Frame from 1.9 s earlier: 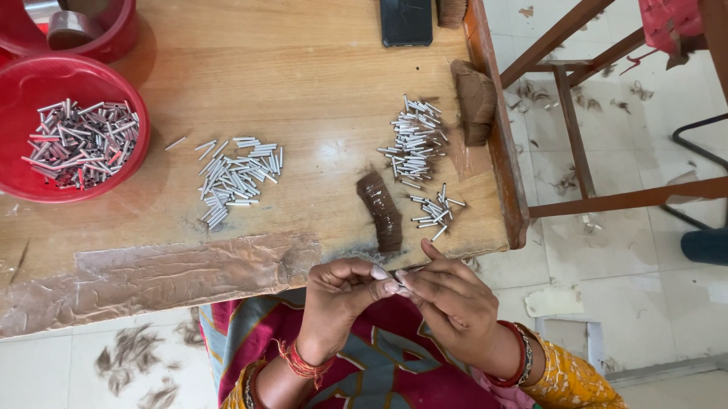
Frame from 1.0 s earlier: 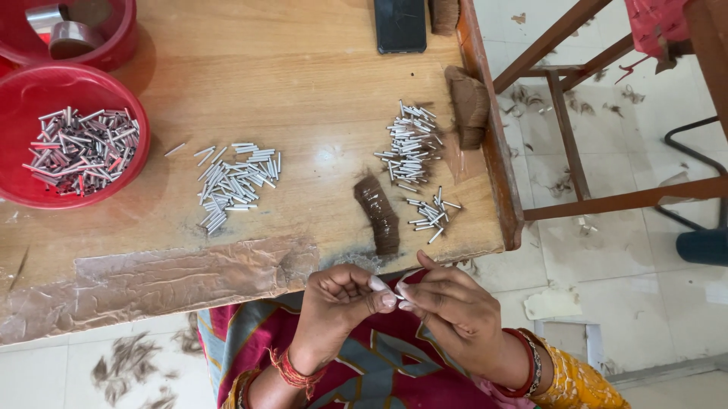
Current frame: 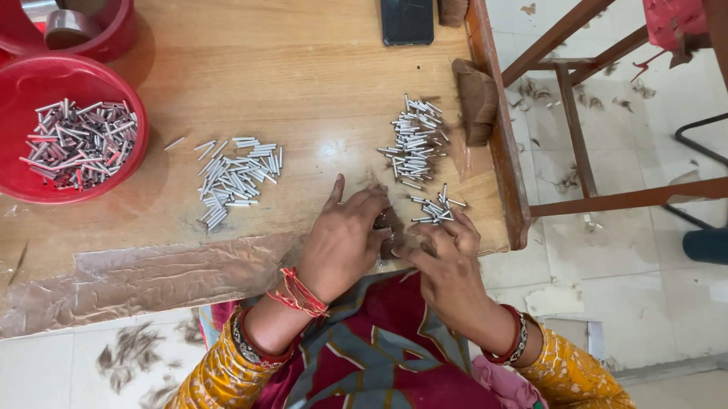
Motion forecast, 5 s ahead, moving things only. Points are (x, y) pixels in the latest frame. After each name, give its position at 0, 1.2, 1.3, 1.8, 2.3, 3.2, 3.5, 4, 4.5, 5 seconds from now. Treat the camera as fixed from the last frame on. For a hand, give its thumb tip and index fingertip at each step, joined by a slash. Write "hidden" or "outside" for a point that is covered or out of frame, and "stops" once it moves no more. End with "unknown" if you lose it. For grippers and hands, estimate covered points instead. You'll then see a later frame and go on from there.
small silver metal tube: hidden hidden hidden hidden hidden hidden (390, 289) (406, 297) (401, 285) (401, 287)
left hand: (379, 234)/(385, 200) (381, 239)/(367, 201) (366, 246)/(350, 213) (385, 287)/(383, 285) (394, 297)/(396, 296) (247, 228)/(253, 213) (382, 288)/(384, 273) (393, 290)/(390, 280) (386, 281)/(382, 273) (389, 284)/(384, 273)
right hand: (428, 264)/(398, 251) (408, 274)/(398, 261) (411, 278)/(397, 263) (406, 291)/(403, 284) (414, 303)/(405, 286) (411, 295)/(397, 282) (423, 299)/(411, 288) (414, 300)/(413, 290) (413, 290)/(404, 273) (419, 299)/(408, 280)

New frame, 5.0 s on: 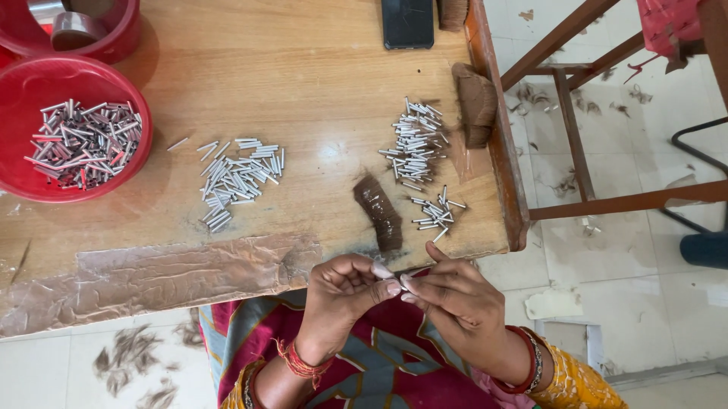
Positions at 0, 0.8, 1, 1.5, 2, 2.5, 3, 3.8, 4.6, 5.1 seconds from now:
left hand: (389, 284)/(385, 273) (390, 288)/(387, 281) (392, 288)/(388, 281) (375, 213)/(372, 180) (385, 240)/(384, 189) (389, 250)/(392, 188) (383, 238)/(373, 192) (385, 287)/(388, 283) (263, 222)/(264, 220) (348, 259)/(360, 232)
right hand: (419, 299)/(409, 280) (419, 304)/(409, 284) (414, 303)/(407, 286) (433, 262)/(410, 249) (419, 267)/(402, 255) (409, 267)/(399, 257) (407, 271)/(398, 258) (409, 292)/(403, 282) (425, 292)/(410, 275) (423, 292)/(414, 282)

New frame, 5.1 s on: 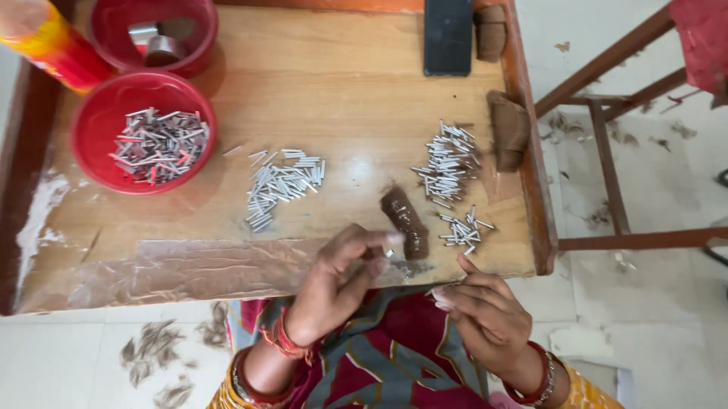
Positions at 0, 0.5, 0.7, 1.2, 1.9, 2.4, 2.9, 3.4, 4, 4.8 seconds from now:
small silver metal tube: (389, 252) (436, 302) (436, 303) (429, 289) (433, 297) hidden hidden hidden hidden hidden
left hand: (380, 264)/(393, 239) (424, 292)/(422, 281) (424, 294)/(423, 285) (413, 284)/(411, 277) (419, 292)/(415, 284) (397, 229)/(394, 204) (412, 243)/(414, 205) (415, 258)/(421, 199) (415, 243)/(409, 197) (409, 293)/(411, 289)
right hand: (451, 301)/(443, 290) (446, 310)/(446, 296) (442, 312)/(444, 298) (443, 295)/(438, 280) (445, 309)/(438, 288) (468, 259)/(460, 240) (455, 278)/(429, 267) (436, 275)/(427, 266) (429, 281)/(426, 266) (432, 304)/(432, 290)

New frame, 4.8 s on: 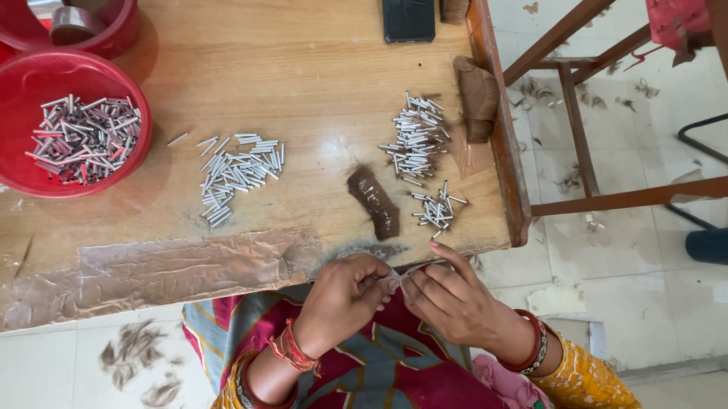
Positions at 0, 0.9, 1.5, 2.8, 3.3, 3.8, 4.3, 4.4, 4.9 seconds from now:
small silver metal tube: hidden hidden (382, 271) (406, 282) (407, 289) hidden hidden hidden hidden
left hand: (385, 284)/(387, 280) (231, 224)/(237, 228) (378, 279)/(379, 262) (391, 279)/(386, 271) (393, 282)/(391, 274) (376, 220)/(379, 193) (394, 247)/(393, 191) stops
right hand: (409, 294)/(407, 280) (420, 294)/(410, 277) (421, 290)/(412, 280) (411, 297)/(411, 261) (418, 297)/(410, 279) (432, 263)/(406, 253) (412, 269)/(406, 256) (412, 266)/(405, 254) (413, 271)/(410, 266)

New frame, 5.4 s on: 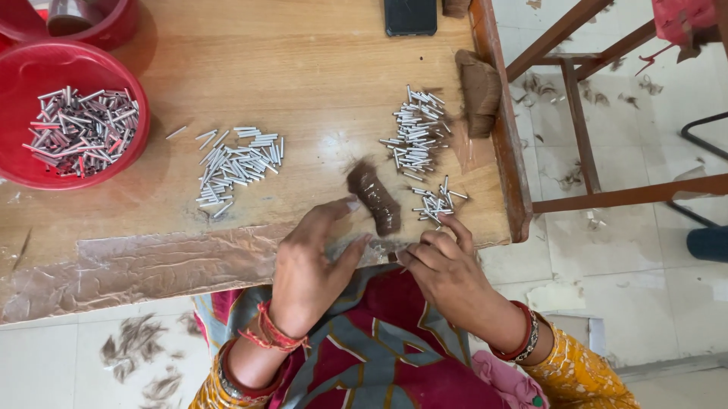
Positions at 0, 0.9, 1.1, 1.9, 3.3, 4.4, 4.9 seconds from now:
small silver metal tube: hidden hidden hidden (327, 232) (407, 281) hidden hidden
left hand: (362, 240)/(345, 208) (396, 286)/(395, 289) (390, 293)/(397, 292) (326, 243)/(327, 223) (388, 278)/(385, 269) (366, 211)/(368, 187) (387, 239)/(387, 188)
right hand: (417, 272)/(402, 255) (410, 298)/(404, 273) (416, 296)/(407, 281) (424, 289)/(409, 277) (408, 295)/(409, 260) (430, 262)/(406, 253) (410, 265)/(401, 251)

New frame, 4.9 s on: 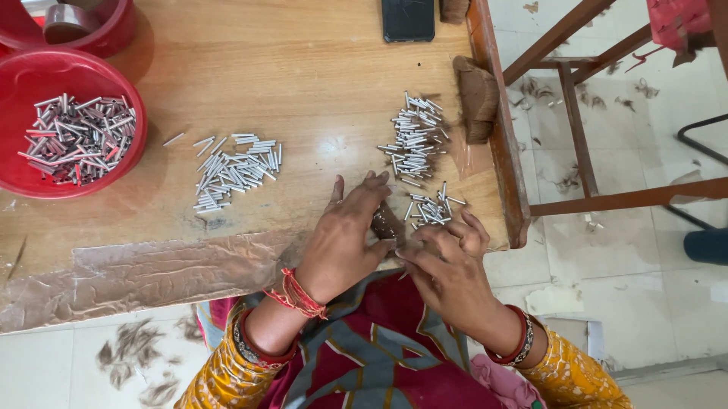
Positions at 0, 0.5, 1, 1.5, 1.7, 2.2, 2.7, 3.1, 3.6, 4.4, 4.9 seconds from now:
small silver metal tube: hidden hidden hidden hidden hidden hidden hidden hidden (412, 297) (402, 283) (404, 289)
left hand: (388, 242)/(388, 191) (393, 249)/(393, 192) (367, 243)/(353, 209) (383, 284)/(381, 276) (388, 287)/(387, 283) (387, 302)/(389, 299) (192, 223)/(195, 217) (358, 279)/(367, 264) (399, 286)/(396, 276) (386, 280)/(381, 270) (391, 283)/(385, 275)
right hand: (410, 268)/(402, 255) (412, 270)/(404, 263) (413, 273)/(400, 259) (407, 289)/(405, 280) (411, 295)/(406, 284) (416, 302)/(405, 290) (413, 293)/(402, 281) (420, 297)/(408, 288) (421, 301)/(420, 289) (408, 302)/(407, 263) (415, 295)/(407, 280)

